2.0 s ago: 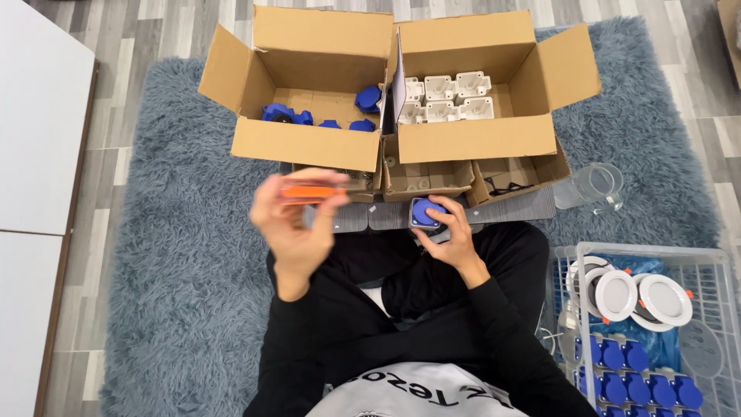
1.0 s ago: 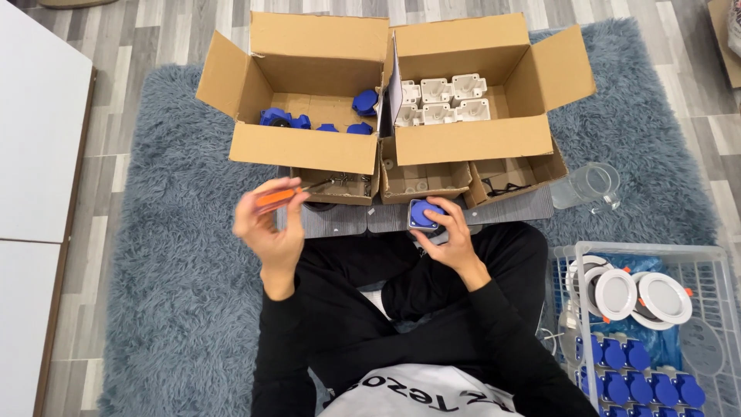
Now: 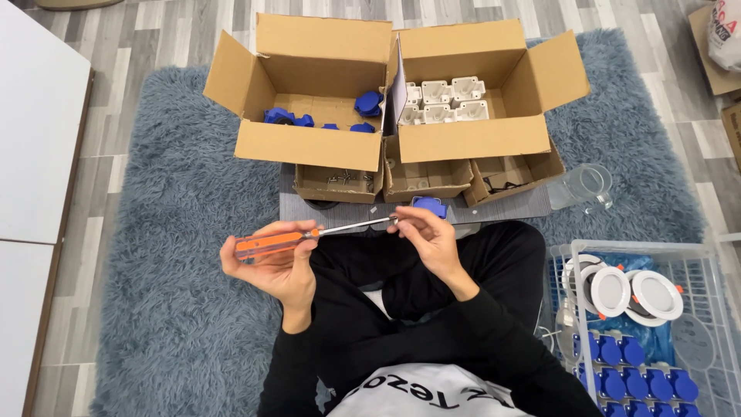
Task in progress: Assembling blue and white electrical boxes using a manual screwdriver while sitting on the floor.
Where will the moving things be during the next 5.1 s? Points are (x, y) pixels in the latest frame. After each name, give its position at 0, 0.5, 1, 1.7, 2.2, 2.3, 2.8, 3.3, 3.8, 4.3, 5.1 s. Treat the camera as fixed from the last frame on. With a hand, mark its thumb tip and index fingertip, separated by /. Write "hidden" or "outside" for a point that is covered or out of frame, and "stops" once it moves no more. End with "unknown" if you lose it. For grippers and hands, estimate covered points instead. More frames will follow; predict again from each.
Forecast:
orange-handled screwdriver: (303, 236) (309, 239) (308, 241) (318, 242) (314, 228) (323, 221) (368, 183) (413, 172) (425, 165) (419, 158) (414, 161)
small metal screw: (395, 218) (399, 225) (403, 233) (417, 241) (404, 215) (405, 212) (413, 196) hidden hidden hidden hidden
left hand: (311, 235)/(227, 235) (315, 238)/(231, 234) (310, 241)/(228, 235) (321, 240)/(245, 235) (326, 225)/(245, 226) (337, 217)/(259, 214) (388, 189)/(339, 164) (429, 185)/(414, 144) (426, 147)/(439, 121) (433, 131)/(417, 119) (430, 130)/(410, 130)
right hand: (401, 225)/(397, 208) (407, 224)/(404, 215) (413, 234)/(414, 229) (418, 243)/(425, 242) (412, 223)/(417, 217) (411, 223)/(415, 220) (414, 225)/(422, 231) stops

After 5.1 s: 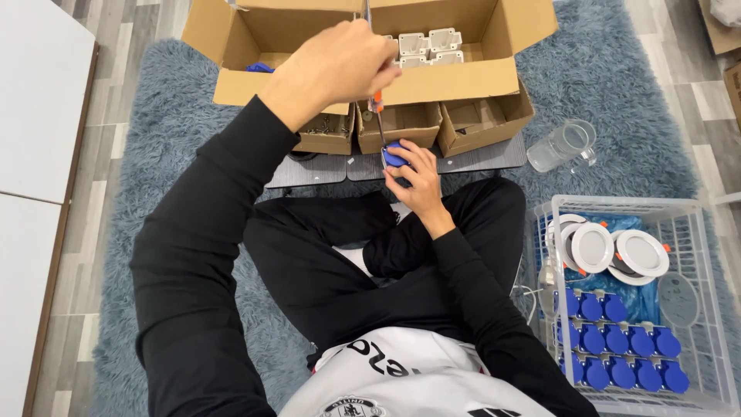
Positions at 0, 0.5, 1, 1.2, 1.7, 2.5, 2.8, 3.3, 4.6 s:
left hand: (390, 64)/(370, 65) (375, 105)/(392, 65) (360, 86)/(368, 80) (351, 89)/(378, 80) (368, 72)/(369, 67) (373, 82)/(368, 77) (377, 101)/(383, 62) (360, 88)/(371, 85) (397, 85)/(375, 72)

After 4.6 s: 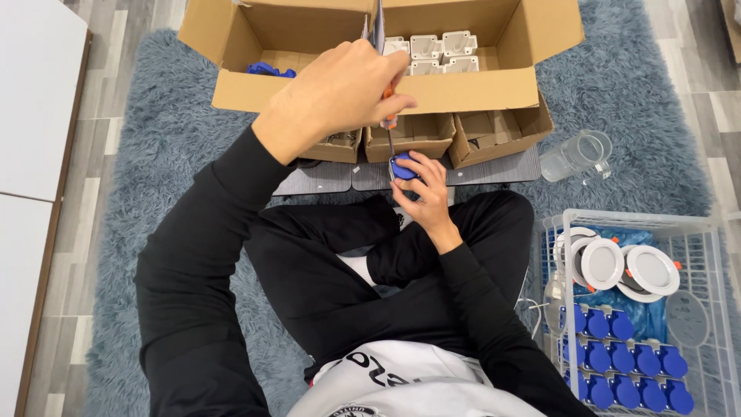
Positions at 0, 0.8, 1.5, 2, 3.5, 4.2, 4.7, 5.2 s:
orange-handled screwdriver: (389, 100) (395, 94) (394, 233) (399, 292) hidden hidden hidden hidden
white electrical box with blue lid: (404, 167) (404, 168) (401, 172) (407, 172) (395, 252) stops
left hand: (407, 99)/(385, 85) (404, 104)/(398, 46) (392, 248)/(401, 221) (396, 299)/(403, 291) (384, 246)/(392, 232) (394, 260)/(391, 224) (385, 249)/(388, 228) (396, 262)/(393, 233)
right hand: (393, 183)/(401, 191) (393, 185)/(400, 191) (391, 185)/(396, 184) (394, 186)/(418, 160) (396, 265)/(402, 232) (401, 258)/(404, 230) (400, 262)/(403, 230) (408, 251)/(404, 229)

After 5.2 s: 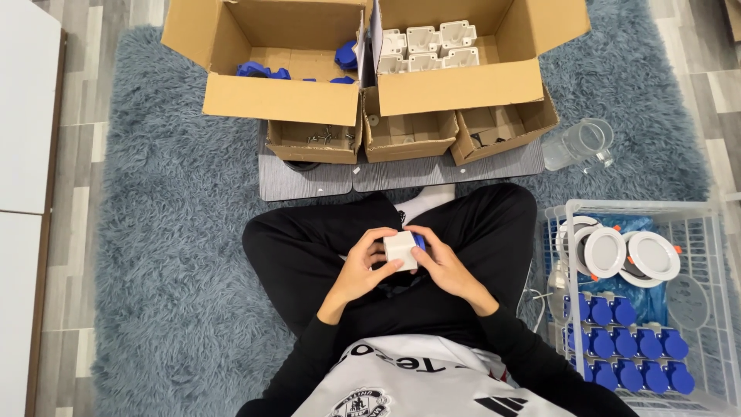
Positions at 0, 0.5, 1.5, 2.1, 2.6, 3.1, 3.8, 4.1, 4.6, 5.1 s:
left hand: (401, 264)/(396, 234) (398, 262)/(389, 227) (389, 256)/(388, 230) (393, 256)/(390, 228) (391, 254)/(390, 231) (396, 260)/(392, 227) (382, 244)/(393, 232) (400, 264)/(398, 237) (399, 261)/(393, 229) (390, 251)/(394, 229)
right hand: (412, 251)/(407, 229) (407, 260)/(405, 227) (406, 259)/(404, 230) (402, 263)/(403, 227) (402, 265)/(403, 229) (407, 261)/(405, 230) (403, 267)/(400, 238) (411, 258)/(407, 226) stops

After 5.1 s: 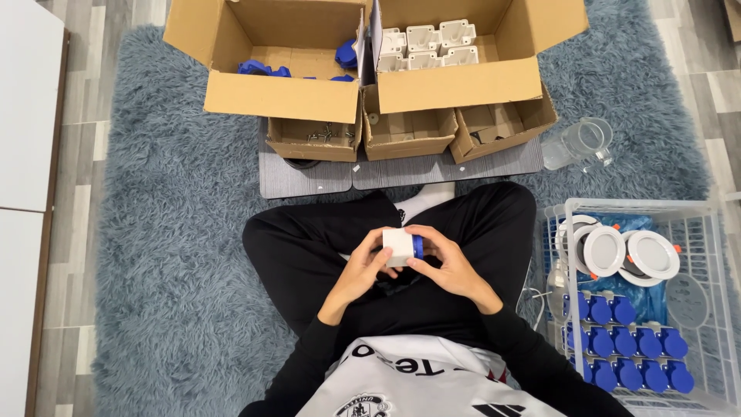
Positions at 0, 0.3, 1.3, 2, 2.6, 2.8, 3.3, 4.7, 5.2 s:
white electrical box with blue lid: (402, 247) (408, 249) (405, 250) (412, 249) (411, 249) (413, 247) (411, 251) (417, 249) (421, 263)
left hand: (389, 250)/(393, 228) (406, 267)/(401, 234) (398, 254)/(403, 235) (405, 265)/(401, 231) (406, 265)/(402, 233) (412, 269)/(406, 234) (402, 254)/(403, 230) (417, 270)/(412, 236) (416, 272)/(414, 241)
right hand: (407, 261)/(406, 229) (416, 249)/(409, 228) (409, 269)/(405, 237) (415, 262)/(413, 230) (418, 259)/(414, 231) (424, 250)/(417, 226) (411, 269)/(411, 232) (426, 251)/(421, 223) (429, 268)/(425, 239)

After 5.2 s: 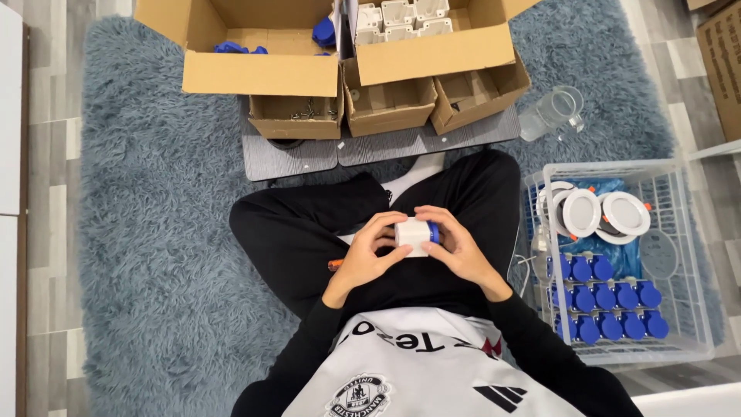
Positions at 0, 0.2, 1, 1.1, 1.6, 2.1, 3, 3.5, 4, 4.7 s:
white electrical box with blue lid: (416, 236) (426, 235) (661, 246) (701, 274) (627, 293) (612, 275) (610, 257) (610, 257) (610, 257) hidden
blue socket cover: (258, 51) (258, 51) (258, 51) (258, 51) (258, 51) (258, 51) (262, 67) (264, 73) (277, 30) (382, 168)
left hand: (410, 250)/(407, 219) (421, 259)/(416, 224) (429, 261)/(431, 238) (429, 264)/(430, 242) (416, 267)/(418, 250) (353, 191)/(357, 171) (269, 81)/(262, 71) (253, 77)/(248, 71) (285, 54)/(278, 14) (389, 183)/(370, 176)
right hand: (423, 245)/(418, 217) (437, 238)/(429, 217) (628, 261)/(671, 249) (674, 277)/(719, 268) (614, 299)/(628, 283) (595, 276)/(610, 274) (454, 188)/(470, 169) (457, 187)/(473, 169) (455, 172)/(455, 165) (454, 111)/(473, 115)

